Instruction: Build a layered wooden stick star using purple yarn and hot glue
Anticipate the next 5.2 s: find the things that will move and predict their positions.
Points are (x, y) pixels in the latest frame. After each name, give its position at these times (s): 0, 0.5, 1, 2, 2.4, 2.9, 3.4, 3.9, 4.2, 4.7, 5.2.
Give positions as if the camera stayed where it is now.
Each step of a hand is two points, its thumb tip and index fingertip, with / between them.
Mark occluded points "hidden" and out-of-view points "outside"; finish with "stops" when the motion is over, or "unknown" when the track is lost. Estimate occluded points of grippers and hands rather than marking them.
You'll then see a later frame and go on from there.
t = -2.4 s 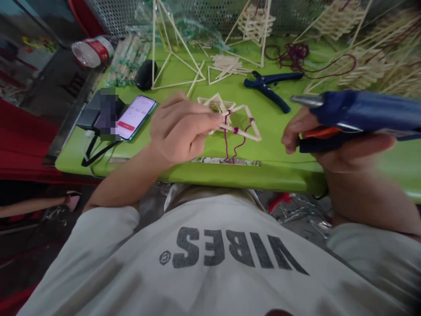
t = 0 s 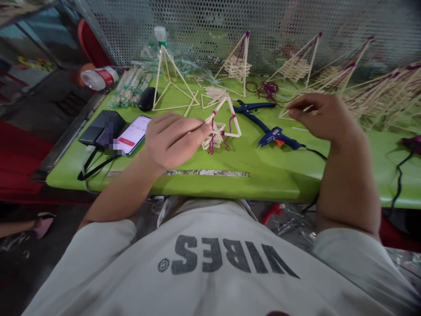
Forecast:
wooden stick triangle with purple yarn ties: (224, 122) (230, 138) (237, 144) (238, 146) (233, 142) (230, 144) (228, 137) (233, 139) (238, 143) (237, 135) (240, 132)
left hand: (204, 132)/(211, 132) (210, 149)/(213, 154) (214, 156)/(216, 158) (211, 156)/(215, 159) (209, 151)/(209, 154) (211, 150)/(213, 155) (209, 145)/(212, 145) (211, 148)/(220, 144) (219, 153)/(227, 149) (218, 140)/(222, 139) (219, 140)/(222, 137)
right hand: (287, 116)/(287, 109) (250, 145)/(245, 142) (246, 153)/(235, 149) (251, 157)/(251, 165) (268, 140)/(265, 151) (241, 162)/(236, 159) unknown

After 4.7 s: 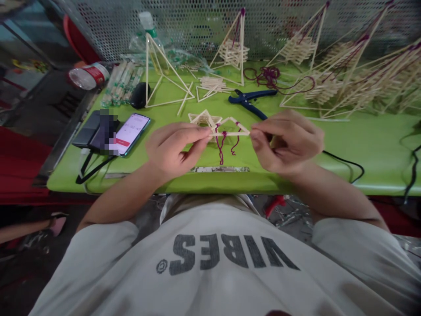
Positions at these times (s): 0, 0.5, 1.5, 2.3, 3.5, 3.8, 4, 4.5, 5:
wooden stick triangle with purple yarn ties: (230, 129) (232, 126) (233, 127) (219, 119) (227, 131) (224, 131) (224, 127) (223, 128) (222, 125)
left hand: (209, 136)/(213, 134) (210, 136)/(212, 133) (215, 137)/(216, 135) (201, 127)/(210, 123) (211, 138)/(218, 139) (209, 135)/(214, 132) (210, 136)/(214, 133) (211, 139)/(211, 137) (211, 136)/(210, 137)
right hand: (254, 133)/(250, 135) (239, 149)/(246, 154) (240, 128)/(241, 128) (229, 127)/(228, 123) (236, 134)/(236, 129) (235, 132)/(234, 130) (236, 127)/(229, 126) (233, 131)/(234, 133) (229, 126)/(232, 128)

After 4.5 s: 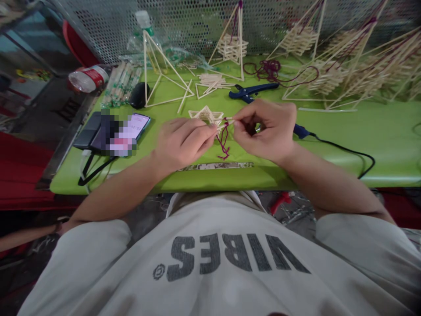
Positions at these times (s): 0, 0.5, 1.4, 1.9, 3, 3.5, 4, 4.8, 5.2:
wooden stick triangle with purple yarn ties: (225, 122) (223, 118) (222, 113) (224, 114) (224, 113) (223, 113) (224, 114) (225, 115) (221, 116)
left hand: (212, 134)/(213, 131) (213, 130)/(212, 132) (214, 134)/(215, 134) (215, 134)/(216, 135) (215, 135)/(215, 136) (215, 135)/(212, 136) (216, 134)/(213, 137) (218, 137)/(219, 138) (216, 132)/(215, 137)
right hand: (236, 125)/(236, 126) (231, 119)/(235, 121) (229, 117)/(235, 112) (229, 117)/(238, 112) (228, 120)/(238, 108) (226, 118)/(237, 107) (227, 124)/(247, 109) (235, 121)/(254, 103) (231, 121)/(254, 111)

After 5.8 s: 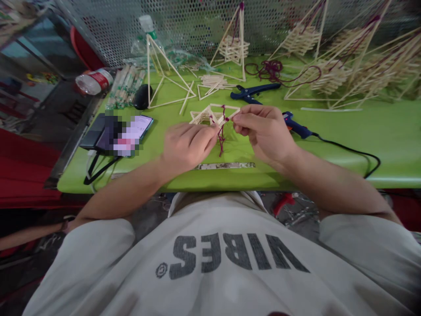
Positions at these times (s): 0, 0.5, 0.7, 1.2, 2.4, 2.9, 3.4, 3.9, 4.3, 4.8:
left hand: (215, 131)/(214, 136) (216, 137)/(217, 139) (217, 136)/(217, 141) (217, 134)/(217, 138) (218, 136)/(219, 137) (218, 135)/(217, 140) (218, 134)/(216, 141) (223, 137)/(217, 148) (220, 135)/(217, 144) (215, 132)/(214, 137)
right hand: (230, 115)/(236, 123) (228, 116)/(242, 128) (228, 115)/(245, 128) (231, 111)/(239, 122) (231, 110)/(240, 122) (231, 115)/(236, 120) (230, 116)/(238, 124) (232, 124)/(245, 131) (231, 123)/(245, 132) (230, 125)/(237, 106)

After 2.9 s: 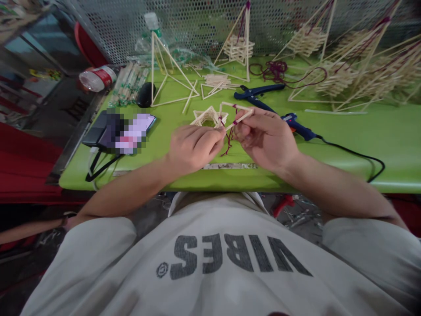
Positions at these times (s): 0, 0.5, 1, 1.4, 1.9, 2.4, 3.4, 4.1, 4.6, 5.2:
left hand: (222, 134)/(221, 139) (222, 134)/(220, 141) (227, 137)/(221, 147) (224, 135)/(221, 144) (219, 131)/(218, 137) (219, 129)/(216, 131) (222, 119)/(216, 124) (224, 127)/(221, 128) (224, 127)/(221, 128) (220, 120)/(213, 119)
right hand: (237, 115)/(241, 120) (235, 116)/(243, 124) (237, 124)/(250, 131) (236, 123)/(249, 132) (234, 125)/(243, 106) (241, 114)/(246, 105) (237, 120)/(244, 105) (233, 127)/(235, 128) (230, 126)/(236, 131) (244, 120)/(243, 125)

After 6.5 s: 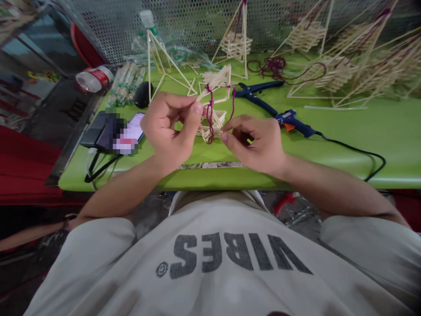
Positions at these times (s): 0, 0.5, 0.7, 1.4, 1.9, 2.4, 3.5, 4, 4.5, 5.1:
wooden stick triangle with purple yarn ties: (216, 88) (236, 110) (230, 100) (217, 82) (230, 104) (227, 103) (235, 121) (235, 122) (234, 120) (237, 125)
left hand: (201, 111)/(194, 104) (217, 131)/(215, 123) (212, 125)/(208, 115) (195, 110)/(191, 99) (212, 122)/(217, 116) (215, 124)/(221, 120) (218, 138)/(226, 134) (220, 137)/(223, 133) (217, 136)/(224, 132) (228, 142)/(223, 139)
right hand: (222, 138)/(224, 140) (217, 140)/(223, 141) (212, 147)/(222, 152) (234, 125)/(251, 127) (245, 111)/(246, 129) (239, 108)/(242, 127) (245, 113)/(245, 123) (246, 116)/(247, 126) (244, 119)/(241, 121) (248, 123)/(248, 123)

